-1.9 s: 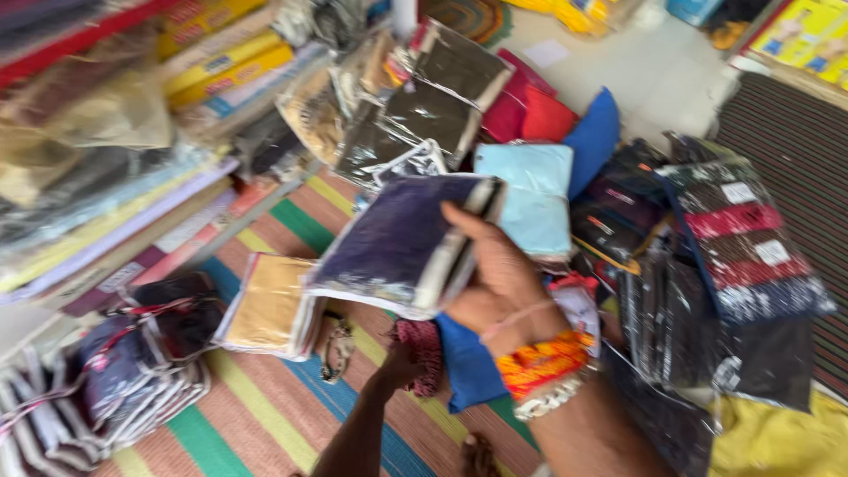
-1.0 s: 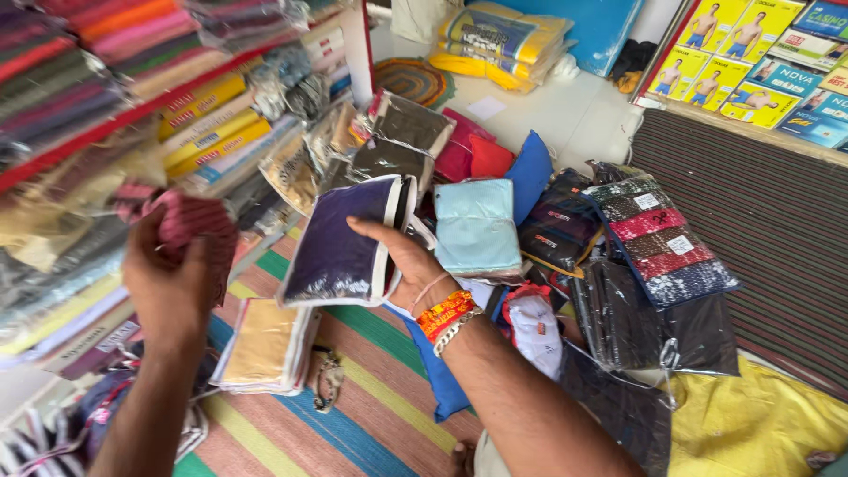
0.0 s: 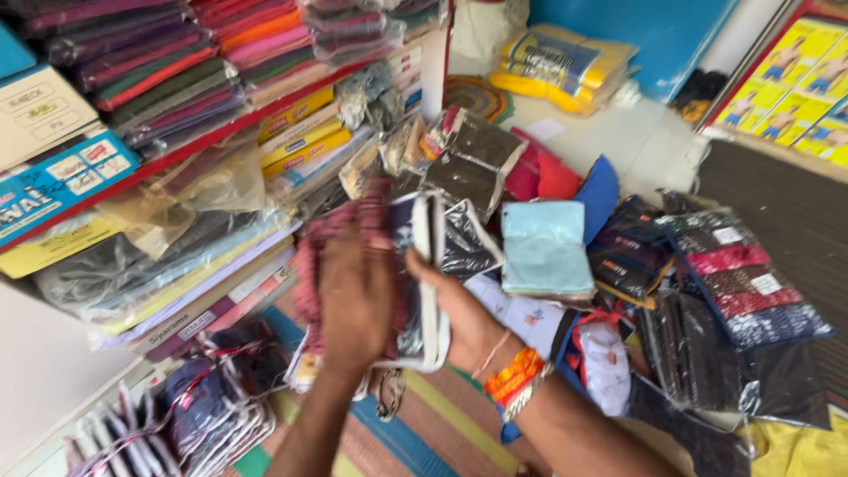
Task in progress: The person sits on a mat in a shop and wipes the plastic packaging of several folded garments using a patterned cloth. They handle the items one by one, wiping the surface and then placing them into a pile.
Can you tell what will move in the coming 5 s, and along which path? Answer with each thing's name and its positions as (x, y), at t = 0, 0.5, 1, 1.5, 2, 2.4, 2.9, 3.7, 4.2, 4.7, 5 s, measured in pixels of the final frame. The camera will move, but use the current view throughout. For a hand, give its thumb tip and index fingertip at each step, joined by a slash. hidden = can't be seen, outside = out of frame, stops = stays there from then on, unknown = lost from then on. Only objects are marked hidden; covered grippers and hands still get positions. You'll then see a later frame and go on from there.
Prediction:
pink patterned cloth: (347, 258) (369, 256) (391, 278) (407, 271) (294, 302) (394, 267) (397, 269) (403, 241) (339, 237) (392, 250) (331, 220)
navy garment in white-edged plastic packet: (404, 285) (416, 284) (444, 283) (414, 297) (412, 320) (430, 261) (431, 253) (473, 244) (448, 248) (449, 237) (424, 276)
left hand: (386, 244)/(365, 217) (403, 242)/(373, 221) (415, 267)/(399, 236) (459, 291)/(444, 246) (369, 219)/(374, 266) (441, 256)/(432, 240) (463, 269)/(437, 228) (428, 302)/(433, 272) (339, 236)/(387, 245) (451, 272)/(395, 227) (382, 241)/(376, 238)
right hand: (413, 254)/(380, 266) (427, 263)/(396, 268) (446, 263)/(413, 269) (460, 276)/(430, 271) (425, 296)/(409, 291) (453, 256)/(419, 251) (454, 267)/(424, 262) (516, 218)/(449, 232) (491, 226)/(454, 227) (452, 265)/(427, 241) (443, 253)/(409, 253)

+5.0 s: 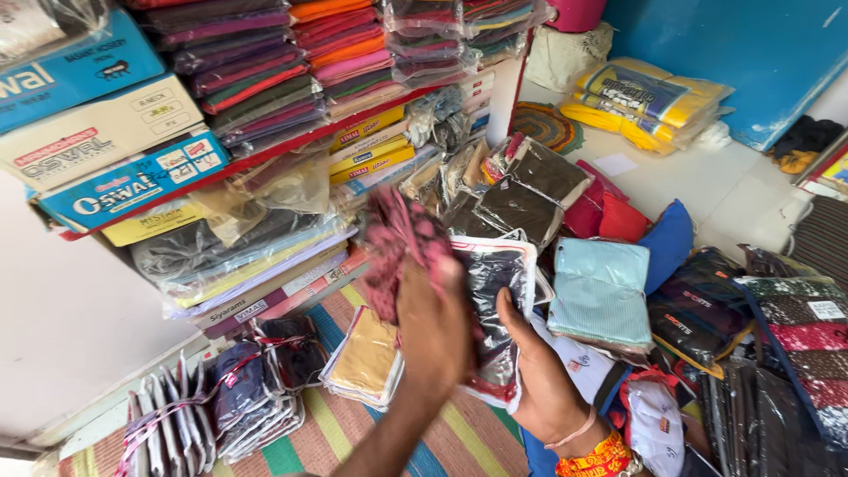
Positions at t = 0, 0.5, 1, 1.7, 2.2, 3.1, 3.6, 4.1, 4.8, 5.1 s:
pink patterned cloth: (404, 249) (453, 295) (433, 321) (484, 298) (466, 291) (427, 301) (521, 311) (470, 293) (411, 262) (411, 294)
navy garment in white-edged plastic packet: (485, 318) (510, 296) (476, 318) (507, 334) (515, 354) (494, 340) (475, 296) (512, 315) (496, 324) (556, 278)
left hand: (450, 278)/(442, 272) (510, 310)/(487, 286) (400, 256)/(449, 264) (520, 347)/(500, 325) (501, 309)/(481, 271) (463, 286)/(452, 270) (531, 386)/(529, 336) (512, 341)/(474, 285) (449, 276)/(452, 291) (443, 291)/(414, 283)
right hand: (508, 300)/(473, 292) (537, 283)/(476, 282) (521, 300)/(478, 276) (538, 284)/(493, 284) (529, 297)/(476, 295) (549, 281)/(504, 281) (568, 286)/(524, 282) (550, 287)/(502, 287) (539, 290)/(487, 289) (634, 264)/(580, 250)

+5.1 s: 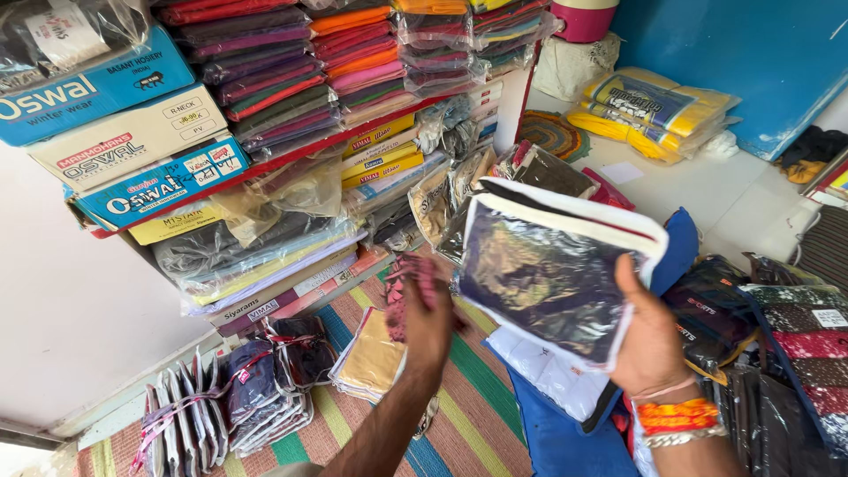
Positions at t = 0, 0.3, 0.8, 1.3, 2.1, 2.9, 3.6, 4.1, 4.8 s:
pink patterned cloth: (413, 291) (485, 418) stops
navy garment in white-edged plastic packet: (554, 272) (592, 287) (539, 322) (489, 329) (439, 331) (380, 325) (395, 319) (391, 341) (392, 351)
left hand: (445, 286)/(417, 278) (449, 262)/(446, 259) (466, 313)/(469, 293) (419, 319)/(410, 306) (392, 351)/(386, 307) (393, 367)/(388, 329) (380, 308)/(373, 309) (371, 316)/(370, 310) (380, 336)/(368, 311)
right hand: (627, 258)/(576, 245) (680, 270)/(640, 245) (591, 302)/(565, 286) (523, 314)/(509, 293) (442, 295)/(441, 304) (397, 322)/(392, 323) (389, 348)/(386, 342) (403, 340)/(407, 338) (392, 360)/(403, 332)

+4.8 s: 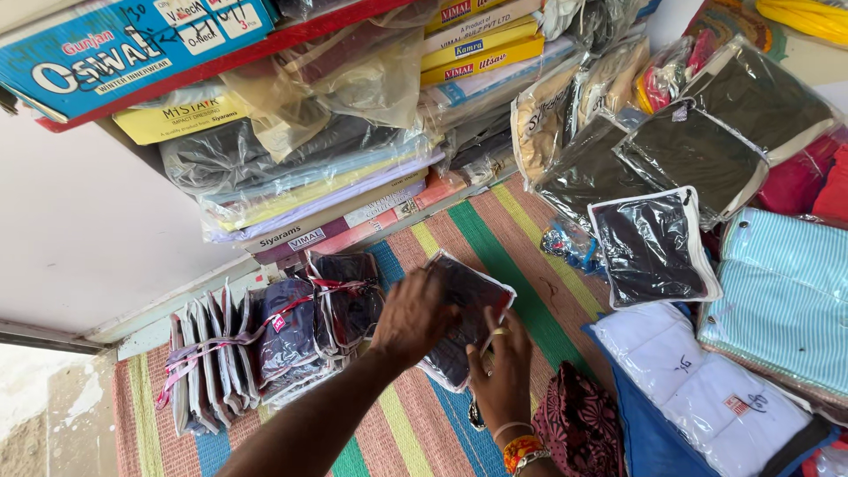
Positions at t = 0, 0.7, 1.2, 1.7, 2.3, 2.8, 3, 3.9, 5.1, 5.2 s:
pink patterned cloth: (579, 424) (579, 424) (579, 424) (582, 434) (563, 363) (760, 366) outside (761, 438) (613, 318) (608, 360)
navy garment in white-edged plastic packet: (457, 315) (447, 315) (425, 314) stops
dark garment in white-edged plastic packet: (652, 248) (652, 248) (652, 248) (657, 249) (732, 241) outside hidden hidden outside outside
left hand: (454, 312)/(440, 273) (468, 329)/(472, 291) (608, 326)/(614, 308) (587, 404)/(575, 338) (565, 345)/(567, 323) outside/(847, 339) unknown
right hand: (468, 349)/(488, 311) (480, 368)/(503, 317) (617, 283)/(629, 274) (668, 288)/(689, 283) (722, 270)/(707, 243) outside outside outside/(808, 369) outside/(747, 394) outside/(804, 439)

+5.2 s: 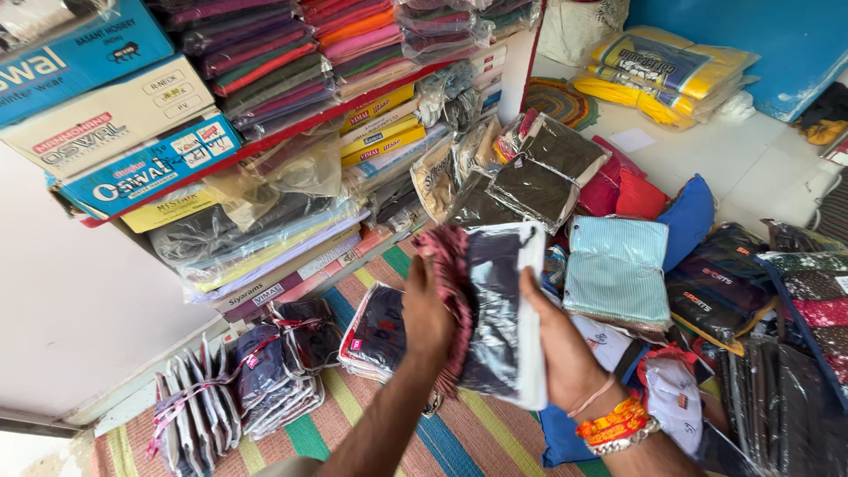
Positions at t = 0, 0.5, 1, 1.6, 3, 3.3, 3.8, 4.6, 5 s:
pink patterned cloth: (448, 291) (435, 308) (501, 284) (479, 274) (449, 298) (442, 308) (433, 294) (473, 298) (388, 269)
dark garment in white-edged plastic packet: (493, 311) (493, 304) (519, 281) (539, 308) (515, 283) (510, 291) (508, 290) (498, 249) (480, 275)
left hand: (429, 245)/(412, 248) (419, 238)/(456, 250) (512, 297)/(495, 264) (517, 276)/(479, 230) (446, 250)/(448, 259) (432, 246)/(434, 255) (428, 233)/(427, 236) (447, 269)/(445, 267) (348, 242)/(359, 231)
right hand: (522, 264)/(477, 278) (537, 264)/(487, 275) (579, 255)/(512, 251) (535, 281)/(500, 265) (557, 261)/(514, 257) (584, 250)/(527, 248) (554, 252)/(528, 244) (538, 258)/(508, 248) (518, 278)/(488, 267)

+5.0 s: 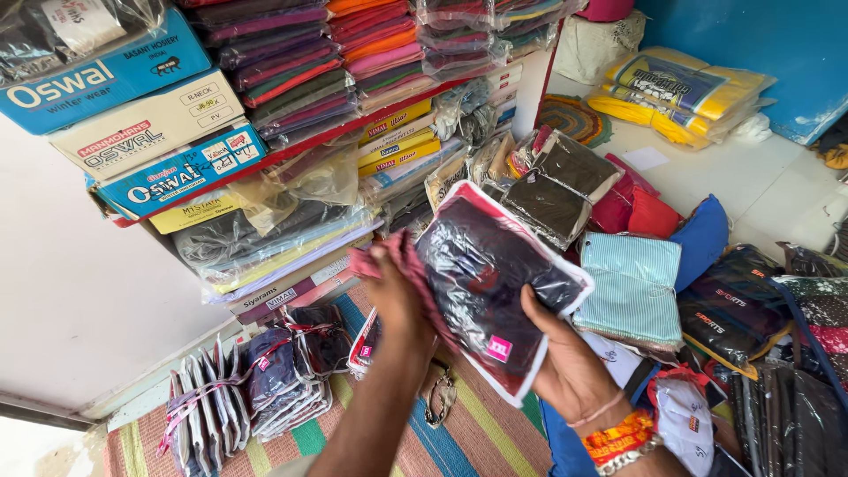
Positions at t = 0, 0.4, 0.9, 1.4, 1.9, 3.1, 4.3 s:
pink patterned cloth: (408, 276) (478, 240) (429, 261) (444, 266) (433, 263) (500, 390) (500, 390)
dark garment in white-edged plastic packet: (497, 285) (523, 332) (509, 332) (529, 303) (533, 308) (478, 283) (395, 332)
left hand: (370, 249)/(380, 239) (501, 282)/(466, 261) (433, 270)/(422, 267) (499, 259)/(486, 255) (499, 262)/(483, 254) (450, 268)/(459, 268) (382, 330)/(371, 306)
right hand: (534, 289)/(505, 278) (521, 297)/(505, 284) (537, 307)/(521, 296) (533, 290)/(502, 266) (544, 278)/(516, 266) (533, 308)/(553, 270) (419, 344)/(430, 327)

